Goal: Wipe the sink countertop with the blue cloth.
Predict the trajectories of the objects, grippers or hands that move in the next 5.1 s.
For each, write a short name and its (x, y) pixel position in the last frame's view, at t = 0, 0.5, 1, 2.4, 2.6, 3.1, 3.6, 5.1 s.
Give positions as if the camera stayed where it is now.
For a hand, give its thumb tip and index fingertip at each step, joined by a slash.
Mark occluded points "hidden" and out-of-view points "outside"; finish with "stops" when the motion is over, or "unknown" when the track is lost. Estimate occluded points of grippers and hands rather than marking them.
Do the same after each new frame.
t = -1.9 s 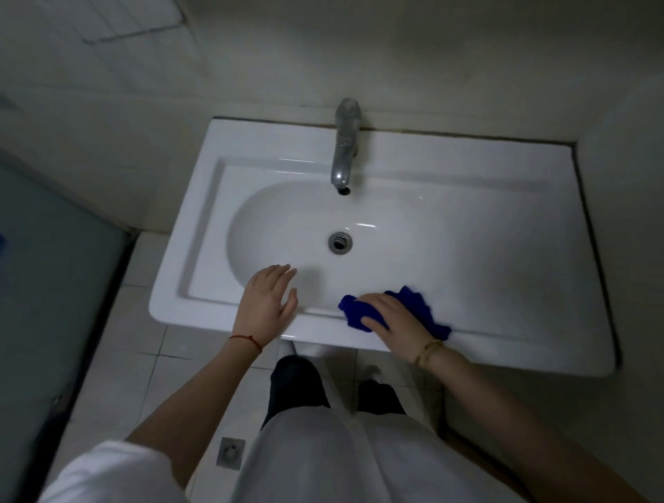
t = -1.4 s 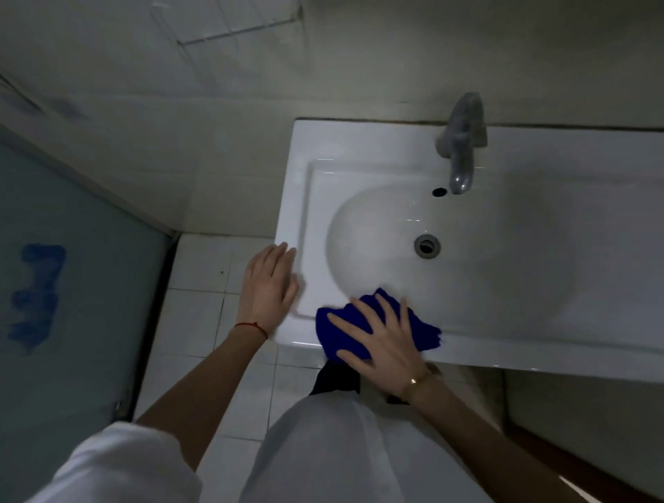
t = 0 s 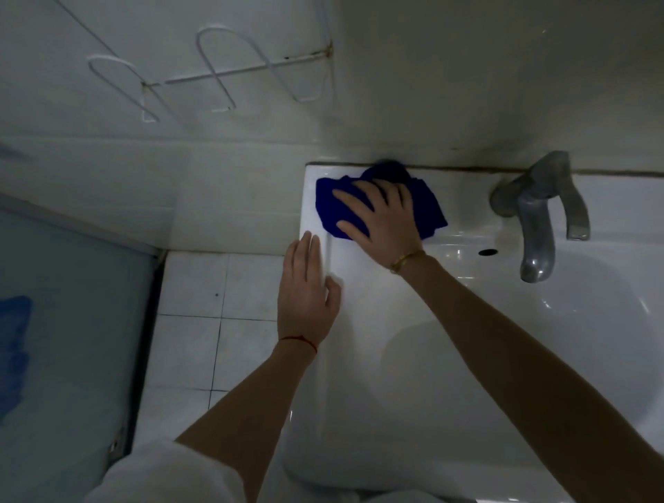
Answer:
blue cloth: (380, 202) (392, 204) (370, 207) (403, 202) (437, 207) (421, 204) (417, 203) (376, 413)
left hand: (325, 275)/(310, 239) (325, 276)/(310, 239) (326, 275)/(310, 240) (326, 275)/(310, 239) (325, 276)/(310, 239) (326, 275)/(310, 238) (327, 275)/(310, 239) (314, 373)/(308, 334)
right hand: (345, 220)/(345, 192) (363, 218)/(368, 183) (343, 225)/(339, 199) (372, 206)/(380, 184) (411, 209)/(415, 184) (389, 212)/(393, 187) (387, 211)/(389, 186) (368, 434)/(359, 407)

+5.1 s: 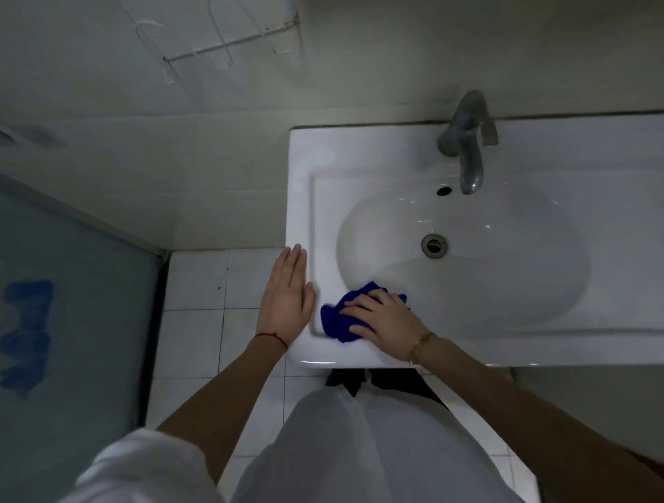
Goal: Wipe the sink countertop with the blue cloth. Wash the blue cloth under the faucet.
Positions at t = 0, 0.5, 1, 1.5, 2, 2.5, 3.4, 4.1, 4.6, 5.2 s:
blue cloth: (359, 312) (458, 316) (514, 242) (503, 218) (491, 222) (448, 227) (447, 230) (450, 242) (450, 231) (453, 237)
left hand: (306, 281)/(298, 251) (340, 296)/(337, 271) (449, 200)/(442, 182) (486, 152)/(480, 151) (485, 131)/(479, 140) (440, 209)/(431, 214) (441, 216)/(444, 229) (443, 219)/(432, 216) (437, 212)/(443, 226) (445, 216)/(446, 223)
right hand: (353, 326)/(345, 311) (439, 315)/(439, 301) (506, 245)/(507, 231) (497, 219)/(496, 207) (484, 223)/(486, 212) (449, 221)/(454, 225) (451, 215)/(445, 237) (457, 219)/(456, 226) (451, 217)/(453, 230) (464, 207)/(455, 226)

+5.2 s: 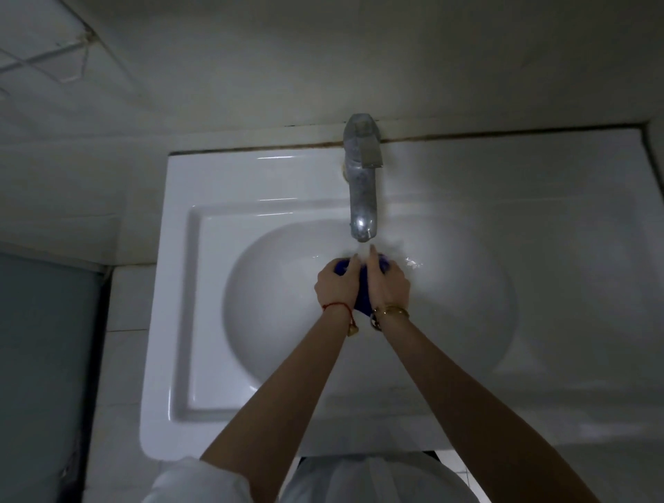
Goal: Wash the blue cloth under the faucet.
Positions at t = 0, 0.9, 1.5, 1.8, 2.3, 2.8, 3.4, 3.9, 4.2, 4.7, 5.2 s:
blue cloth: (362, 280) (363, 281) (360, 283) (364, 279) (359, 273) (359, 272) (367, 280) (358, 275) (358, 273) (359, 273) (363, 266)
left hand: (353, 256)/(356, 263) (353, 253)/(354, 252) (359, 263)/(352, 267) (349, 265)/(349, 252) (353, 246)/(351, 253) (344, 250)/(345, 269) (347, 254)/(347, 266) (350, 253)/(339, 253) (354, 248)/(350, 256) (348, 254)/(347, 270) (353, 243)/(355, 264)
right hand: (373, 246)/(368, 264) (372, 247)/(364, 263) (368, 250)/(377, 252) (371, 255)/(384, 249) (370, 243)/(363, 259) (369, 255)/(368, 267) (377, 255)/(375, 265) (368, 250)/(383, 240) (359, 246)/(366, 255) stops

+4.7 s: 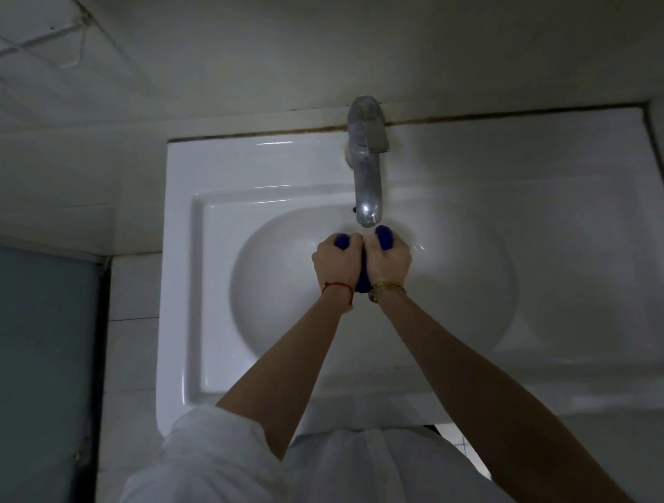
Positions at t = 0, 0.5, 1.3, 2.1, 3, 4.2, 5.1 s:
blue cloth: (363, 258) (367, 251) (375, 260) (366, 273) (362, 270) (363, 266) (370, 271)
left hand: (352, 239)/(352, 255) (357, 228)/(360, 249) (354, 231)/(360, 249) (352, 245)/(356, 254) (347, 241)/(349, 261) (347, 239)/(349, 272) (358, 244)/(351, 260)
right hand: (369, 239)/(373, 248) (369, 228)/(369, 245) (387, 181)/(397, 139) (371, 238)/(362, 257) (367, 236)/(359, 257) (361, 228)/(358, 264) (372, 246)/(380, 245)

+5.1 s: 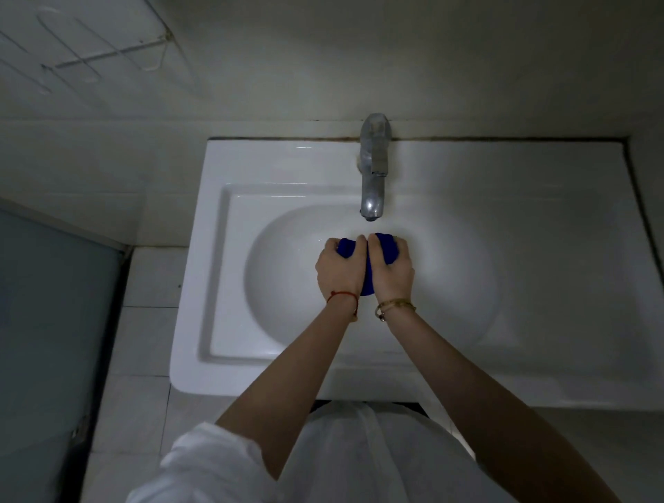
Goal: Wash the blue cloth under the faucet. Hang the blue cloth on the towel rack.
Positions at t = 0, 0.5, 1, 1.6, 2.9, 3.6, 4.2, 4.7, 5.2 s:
blue cloth: (368, 259) (369, 257) (358, 251) (359, 261) outside outside outside outside outside
left hand: (360, 235)/(353, 249) (363, 230)/(362, 238) (353, 230)/(345, 255) (347, 246)/(346, 261) outside outside outside outside outside
right hand: (372, 237)/(379, 239) (377, 240)/(384, 228) (356, 226)/(361, 253) (367, 245)/(368, 259) outside outside outside outside outside

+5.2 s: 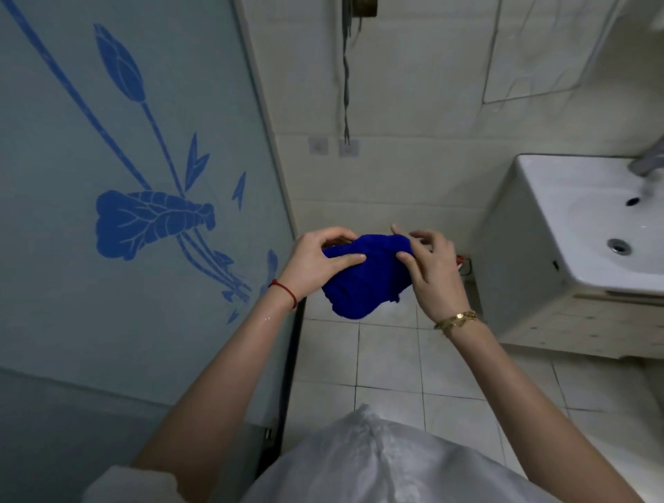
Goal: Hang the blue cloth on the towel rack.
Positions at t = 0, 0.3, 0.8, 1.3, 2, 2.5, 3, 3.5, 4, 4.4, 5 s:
blue cloth: (367, 273) (354, 279) (387, 283) (395, 263) (413, 258) (404, 271) (397, 253) (386, 249) (391, 238) (414, 190) outside
left hand: (364, 256)/(362, 242) (366, 255)/(361, 242) (385, 233)/(394, 236) (401, 245)/(391, 240) (361, 240)/(361, 212) (333, 214)/(342, 196) (319, 188)/(323, 174) (297, 163)/(286, 163) (274, 139)/(269, 137) (285, 67)/(279, 67) outside
right hand: (404, 250)/(396, 226) (400, 247)/(395, 230) (414, 228)/(404, 202) (424, 217)/(419, 197) (477, 206)/(472, 218) (488, 219)/(483, 222) (484, 204)/(495, 222) (492, 200)/(489, 199) (525, 182)/(525, 182) (584, 88)/(584, 93) outside

